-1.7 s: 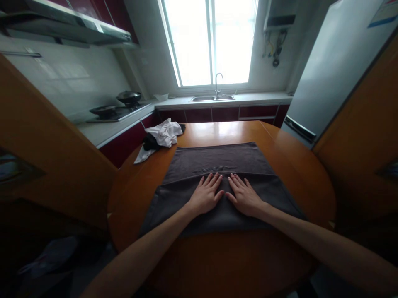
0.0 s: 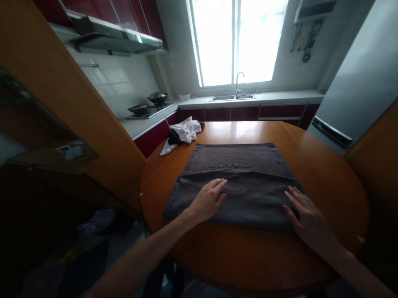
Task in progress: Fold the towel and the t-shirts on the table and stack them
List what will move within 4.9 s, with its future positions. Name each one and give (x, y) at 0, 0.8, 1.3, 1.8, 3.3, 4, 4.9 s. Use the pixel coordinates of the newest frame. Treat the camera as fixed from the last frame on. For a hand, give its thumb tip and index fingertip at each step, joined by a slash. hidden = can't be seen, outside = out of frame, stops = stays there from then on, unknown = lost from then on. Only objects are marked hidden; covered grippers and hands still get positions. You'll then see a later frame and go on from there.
left hand: (225, 193)/(228, 181) (171, 211)/(167, 212) (162, 209)/(160, 208) (242, 218)/(241, 199) (200, 187)/(199, 176) (181, 213)/(187, 195) (168, 212)/(176, 206)
right hand: (285, 207)/(285, 193) (325, 220)/(327, 226) (330, 221)/(331, 225) (247, 214)/(239, 198) (286, 191)/(290, 179) (300, 228)/(289, 204) (328, 228)/(310, 218)

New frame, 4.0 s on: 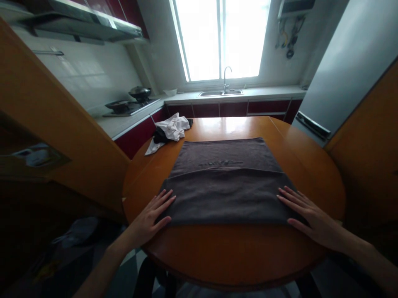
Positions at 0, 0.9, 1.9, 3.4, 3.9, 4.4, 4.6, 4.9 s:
left hand: (170, 216)/(175, 197) (154, 217)/(163, 210) unknown
right hand: (287, 219)/(277, 197) (312, 217)/(296, 209) unknown

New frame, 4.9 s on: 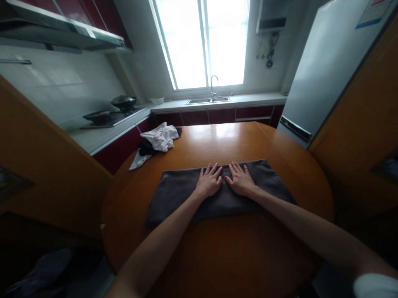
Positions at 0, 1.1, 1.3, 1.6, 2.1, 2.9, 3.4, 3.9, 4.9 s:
left hand: (221, 178)/(223, 168) (233, 189)/(232, 176) (232, 189)/(231, 178) (184, 186)/(184, 181) (162, 192)/(159, 195) (159, 192)/(155, 199) (159, 190)/(157, 198) (160, 194)/(156, 201) (186, 198)/(185, 185)
right hand: (227, 176)/(230, 165) (234, 181)/(232, 171) (233, 181)/(232, 172) (233, 181)/(232, 172) (233, 181)/(232, 171) (232, 181)/(231, 172) (233, 181)/(231, 172) (233, 181)/(231, 172) (248, 193)/(248, 178)

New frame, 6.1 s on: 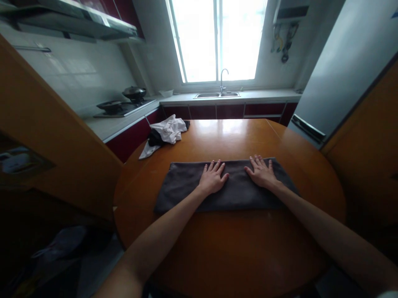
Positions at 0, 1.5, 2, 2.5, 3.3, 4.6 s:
right hand: (246, 167)/(251, 158) (246, 168)/(253, 160) (256, 165)/(266, 159) (251, 165)/(257, 155) (247, 170)/(252, 160) (276, 166)/(280, 171)

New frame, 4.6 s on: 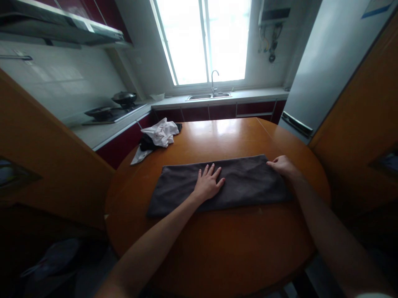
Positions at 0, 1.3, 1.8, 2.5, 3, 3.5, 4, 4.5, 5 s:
dark gray towel: (220, 184) (221, 183) (214, 184) (206, 186) (209, 184) (196, 183) (185, 189) stops
right hand: (266, 163)/(270, 167) (266, 165)/(265, 162) (248, 160)/(250, 156) (231, 174)/(233, 162) (238, 166)/(235, 163) (215, 205)/(208, 184) (221, 208)/(204, 194) (219, 208)/(202, 196) (214, 208)/(200, 197)

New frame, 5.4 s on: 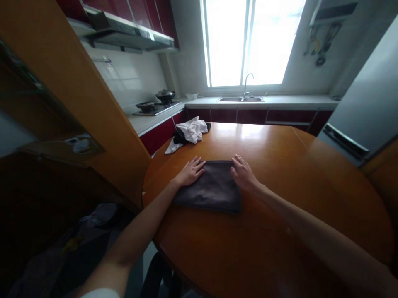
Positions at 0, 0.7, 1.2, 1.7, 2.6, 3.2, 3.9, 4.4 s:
dark gray towel: (210, 185) (210, 185) (210, 185) (210, 185) (212, 184) (214, 182) (293, 167) (325, 159)
left hand: (205, 170)/(207, 162) (205, 170)/(205, 162) (194, 161)/(196, 156) (194, 162)/(196, 157) (194, 175)/(190, 178) (196, 174)/(192, 174) (272, 158)/(264, 158) (306, 152)/(298, 151)
right hand: (232, 168)/(230, 158) (215, 202)/(216, 185) (201, 173)/(203, 160) (213, 167)/(215, 157) (238, 184)/(239, 183) (237, 182)/(241, 181) (319, 171)/(320, 170) (358, 159)/(359, 157)

